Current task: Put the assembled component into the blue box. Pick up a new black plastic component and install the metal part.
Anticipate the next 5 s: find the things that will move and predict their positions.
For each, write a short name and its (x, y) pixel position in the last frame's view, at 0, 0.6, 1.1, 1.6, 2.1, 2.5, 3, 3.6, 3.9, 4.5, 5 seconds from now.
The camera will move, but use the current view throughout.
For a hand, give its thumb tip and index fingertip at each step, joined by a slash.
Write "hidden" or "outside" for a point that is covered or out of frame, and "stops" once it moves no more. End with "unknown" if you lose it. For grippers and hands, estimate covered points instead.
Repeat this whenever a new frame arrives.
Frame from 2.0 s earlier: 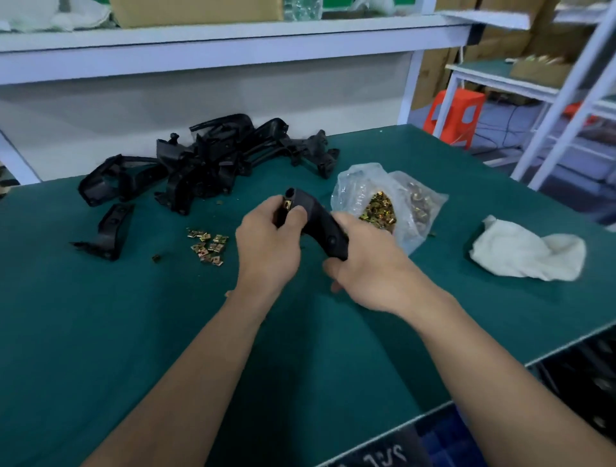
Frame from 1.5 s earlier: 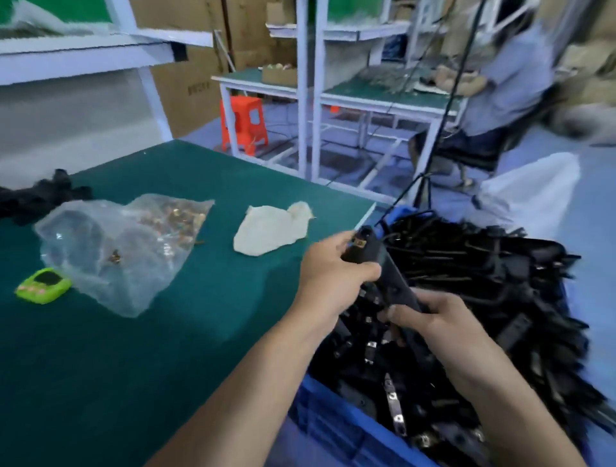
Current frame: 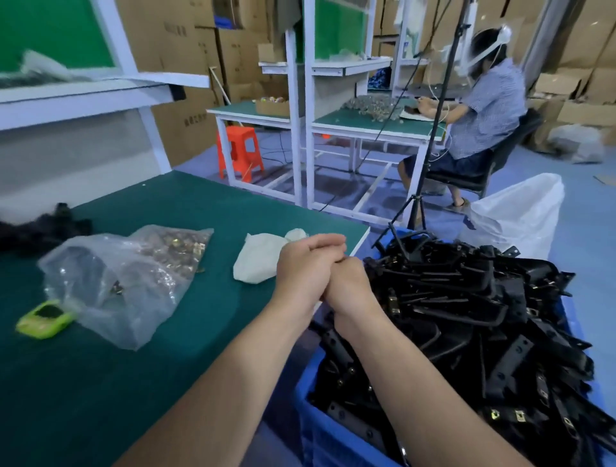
black plastic bracket: (35, 242) (35, 242) (6, 234) (20, 250) outside outside outside outside outside outside outside
left hand: (340, 249)/(349, 240) outside outside outside outside outside outside outside outside outside outside
right hand: (317, 265)/(310, 269) outside outside/(16, 237) (26, 279)/(25, 266) outside outside outside (21, 366)/outside (28, 372)/outside outside outside

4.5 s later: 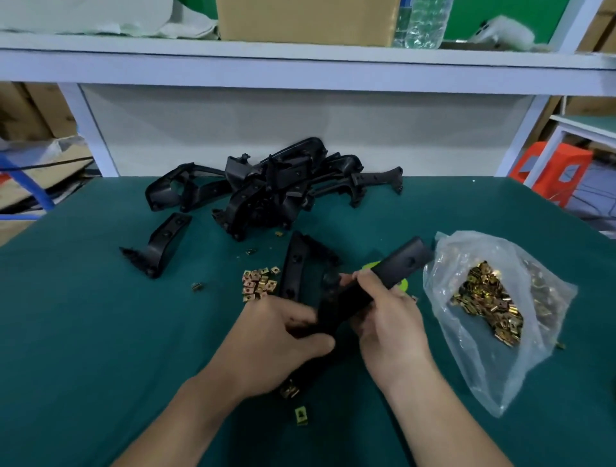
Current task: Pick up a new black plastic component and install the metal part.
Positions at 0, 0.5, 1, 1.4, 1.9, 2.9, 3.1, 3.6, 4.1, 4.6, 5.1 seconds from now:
black plastic bracket: (354, 297) (353, 303) (353, 310) (358, 312) (357, 312) (363, 305) (368, 302) (354, 291) stops
copper-tinted clip nut: (275, 361) (278, 355) (284, 335) stops
gold clip nut: (290, 390) (290, 390) (297, 383) (299, 338) stops
greenish brass clip nut: (301, 415) (301, 415) (301, 415) (301, 415) (285, 383) (259, 332) (262, 342) stops
left hand: (328, 339)/(320, 346) (286, 360)/(290, 352) (302, 378)/(307, 372) (303, 365)/(314, 326) (312, 373)/(322, 349) (262, 333)/(280, 306) (248, 302)/(245, 263) (253, 286)/(257, 283) (247, 276)/(244, 270) (240, 281)/(250, 276) (245, 251)/(242, 238)
right hand: (355, 271)/(351, 273) (350, 275)/(354, 283) (353, 280)/(353, 287) (353, 281)/(359, 287) (351, 280)/(354, 282) (359, 297)/(367, 313) (362, 297)/(367, 313) (347, 290)/(355, 305) (347, 295)/(356, 310) (348, 294)/(354, 308) (343, 298)/(352, 312)

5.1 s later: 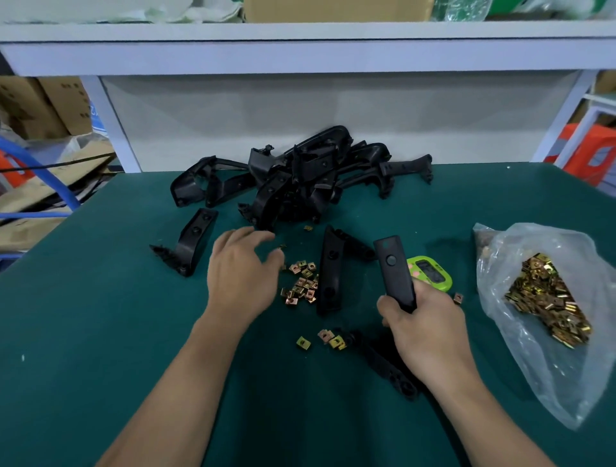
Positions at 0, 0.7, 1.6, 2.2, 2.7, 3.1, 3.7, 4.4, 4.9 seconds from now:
black plastic bracket: (400, 294) (404, 297) (405, 306) (404, 309) (410, 308) (405, 306) (395, 308) (383, 310) (387, 312)
brass clip nut: hidden hidden hidden (346, 300) (368, 313) (368, 316) (350, 307) (348, 305) (350, 301)
left hand: (278, 248)/(274, 235) (297, 244)/(305, 241) (357, 301)/(352, 315) (337, 300)/(344, 294) (359, 299)/(368, 320) (358, 297)/(367, 329) (338, 292)/(349, 325) (335, 292)/(345, 335) (371, 307)/(355, 336)
right hand: (385, 297)/(396, 312) (396, 270)/(396, 280) (396, 274)/(399, 288) (394, 277)/(400, 290) (398, 275)/(402, 289) (397, 271)/(399, 284) (391, 270)/(389, 281) (385, 278)/(384, 285) (383, 285)/(384, 302)

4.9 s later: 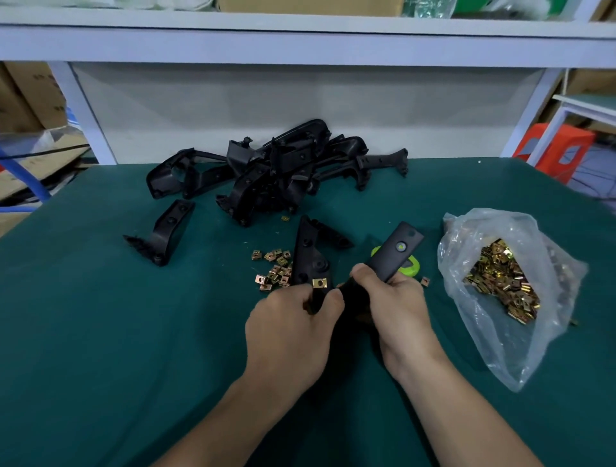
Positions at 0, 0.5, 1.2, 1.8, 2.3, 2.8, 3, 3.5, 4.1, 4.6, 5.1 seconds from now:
black plastic bracket: (354, 293) (364, 294) (356, 297) (356, 297) (351, 298) (350, 277) (350, 277) (325, 279) (337, 289) stops
brass clip nut: (320, 283) (336, 278) (330, 270) (331, 274) (329, 271) (320, 257) (317, 252) (315, 252) (328, 259) stops
brass clip nut: hidden hidden hidden hidden (412, 286) (327, 275) (327, 277) (286, 262) (303, 277) (305, 289) (303, 280)
left hand: (337, 287)/(323, 315) (353, 291)/(332, 315) (335, 290)/(328, 315) (335, 293)/(315, 314) (348, 293)/(325, 297) (322, 289)/(333, 264) (321, 281)/(332, 264) (283, 263)/(288, 259) (295, 265)/(305, 270) (304, 271)/(306, 289) (317, 291)/(310, 274)
right hand: (352, 269)/(353, 284) (515, 278)/(491, 284) (496, 296)/(477, 304) (446, 301)/(437, 290) (413, 287)/(418, 296) (327, 282)/(328, 280) (337, 280)/(330, 279) (307, 289)/(321, 276) (307, 316)/(331, 288) (316, 320)/(333, 282) (317, 311)/(338, 288)

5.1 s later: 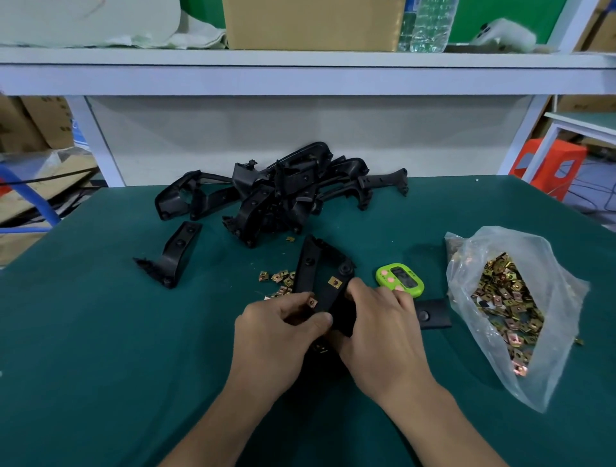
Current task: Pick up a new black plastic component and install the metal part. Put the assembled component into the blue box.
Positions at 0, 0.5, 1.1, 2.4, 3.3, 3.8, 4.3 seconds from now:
black plastic bracket: (310, 261) (310, 261) (310, 261) (310, 261) (310, 261) (310, 261) (306, 274)
brass clip nut: (312, 302) (318, 304) (316, 311) outside hidden hidden hidden
left hand: (325, 314)/(318, 296) (325, 315)/(326, 292) (343, 304)/(346, 263) outside outside (491, 178)/(499, 209) (282, 279)/(278, 263)
right hand: (326, 333)/(346, 310) (325, 325)/(344, 307) (343, 329)/(347, 313) unknown

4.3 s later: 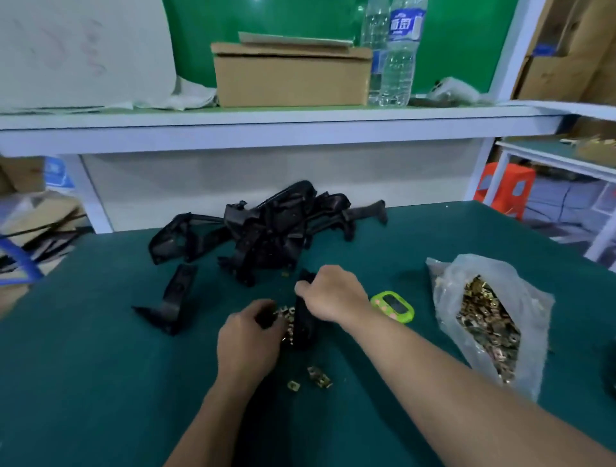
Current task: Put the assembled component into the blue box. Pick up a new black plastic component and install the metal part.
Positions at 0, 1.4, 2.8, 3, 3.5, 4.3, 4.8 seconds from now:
black plastic bracket: (304, 308) (361, 318) (338, 332) (336, 335) (342, 335) (341, 328) (349, 325)
brass clip nut: hidden hidden (313, 316) (310, 321) (316, 326) (322, 325) (336, 310)
left hand: (283, 316)/(278, 300) (297, 325)/(300, 322) (309, 315)/(317, 330) (306, 317)/(316, 331) (311, 322)/(317, 334) (338, 322)/(333, 334) (297, 318)/(299, 303)
right hand: (299, 286)/(318, 290) (343, 335)/(344, 322) (342, 345)/(337, 314) (341, 348)/(331, 314) (348, 347)/(332, 308) (346, 344)/(340, 314) (349, 338)/(349, 318)

